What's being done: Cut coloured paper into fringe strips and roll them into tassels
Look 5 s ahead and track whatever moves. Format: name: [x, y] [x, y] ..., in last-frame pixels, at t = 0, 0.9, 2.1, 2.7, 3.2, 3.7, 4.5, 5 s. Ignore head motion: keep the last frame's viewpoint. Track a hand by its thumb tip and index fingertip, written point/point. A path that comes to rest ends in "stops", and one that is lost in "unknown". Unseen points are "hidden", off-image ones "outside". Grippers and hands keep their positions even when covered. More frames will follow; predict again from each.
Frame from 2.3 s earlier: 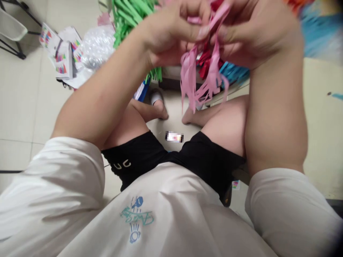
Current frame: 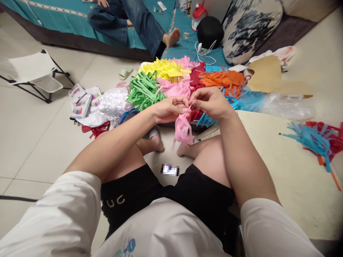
pink fringed paper tassel: [183, 127] [179, 127] [171, 120] [170, 120] [171, 119] [171, 116] [173, 121] [179, 122]
left hand: [190, 112]/[186, 108] [188, 112]/[186, 108] [187, 107]/[185, 110] [186, 108]/[183, 111] [187, 107]/[183, 108] [185, 105]/[183, 105] [185, 111]/[180, 114] [193, 116]/[185, 117]
right hand: [191, 106]/[189, 104] [182, 104]/[190, 104] [180, 108]/[188, 106] [179, 110]/[187, 107] [180, 104]/[188, 104] [180, 103]/[188, 102] [294, 73]/[292, 87] [270, 108]/[270, 110]

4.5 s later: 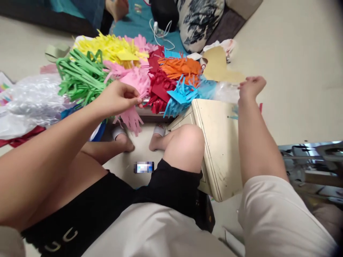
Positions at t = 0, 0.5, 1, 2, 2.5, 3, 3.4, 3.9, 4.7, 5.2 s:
pink fringed paper tassel: [131, 114] [138, 115] [137, 121] [127, 116] [129, 112] [130, 113] [127, 115] [132, 109] [132, 109] [134, 107]
left hand: [142, 101]/[139, 105] [153, 106]/[145, 108] [162, 103]/[150, 112] [153, 98]/[142, 105] [149, 97]/[144, 97] [147, 96]/[142, 93] [150, 98]/[143, 98] [143, 94]/[138, 96] [143, 96]/[136, 97] [144, 95]/[138, 94]
right hand: [235, 60]/[234, 73] [221, 93]/[221, 94] unknown

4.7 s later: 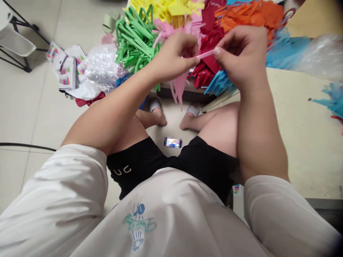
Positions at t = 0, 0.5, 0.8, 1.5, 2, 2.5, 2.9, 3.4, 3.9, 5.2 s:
pink fringed paper tassel: [181, 79] [183, 76] [180, 82] [179, 84] [179, 85] [180, 84] [179, 84] [182, 83] [186, 82] [186, 83]
left hand: [196, 62]/[190, 63] [197, 61]/[191, 60] [200, 64]/[191, 65] [198, 68]/[191, 68] [199, 67]/[192, 67] [201, 67]/[193, 67] [201, 66]/[193, 67] [201, 67]/[194, 66] [206, 66]/[194, 67] [200, 65]/[195, 63]
right hand: [204, 56]/[218, 57] [210, 52]/[222, 53] [204, 65]/[205, 59] [195, 69]/[203, 70] [198, 68]/[204, 70] [197, 68]/[204, 69] [198, 68]/[204, 69] [201, 70]/[202, 67] [200, 69]/[202, 64] [198, 70]/[202, 66]

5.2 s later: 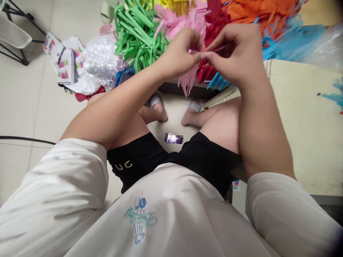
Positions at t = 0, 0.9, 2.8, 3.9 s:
right hand: [202, 62]/[206, 57] [203, 59]/[209, 58] [198, 57]/[212, 58] [209, 56]/[205, 53]

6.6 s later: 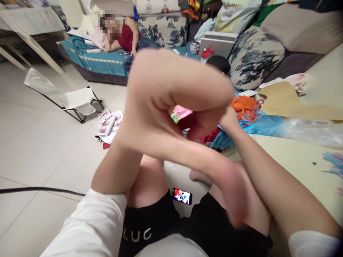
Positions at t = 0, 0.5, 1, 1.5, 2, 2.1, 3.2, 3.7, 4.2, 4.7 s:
left hand: [221, 178]/[171, 135] [174, 100]/[173, 97] [186, 102]/[182, 101] [187, 106]/[183, 102] unknown
right hand: [213, 108]/[213, 107] [217, 104]/[219, 112] [215, 102]/[215, 112] [221, 100]/[224, 109] [222, 100]/[223, 109] [221, 99]/[223, 110] [220, 100]/[219, 111] stops

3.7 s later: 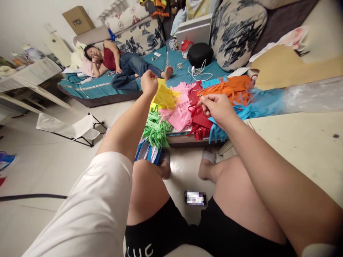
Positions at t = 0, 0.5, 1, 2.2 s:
yellow fringed paper sheet: [163, 95] [169, 101] [174, 100] [157, 66]
left hand: [157, 78]/[156, 79] [169, 97]/[166, 95] [181, 106]/[179, 102] [143, 50]/[142, 60]

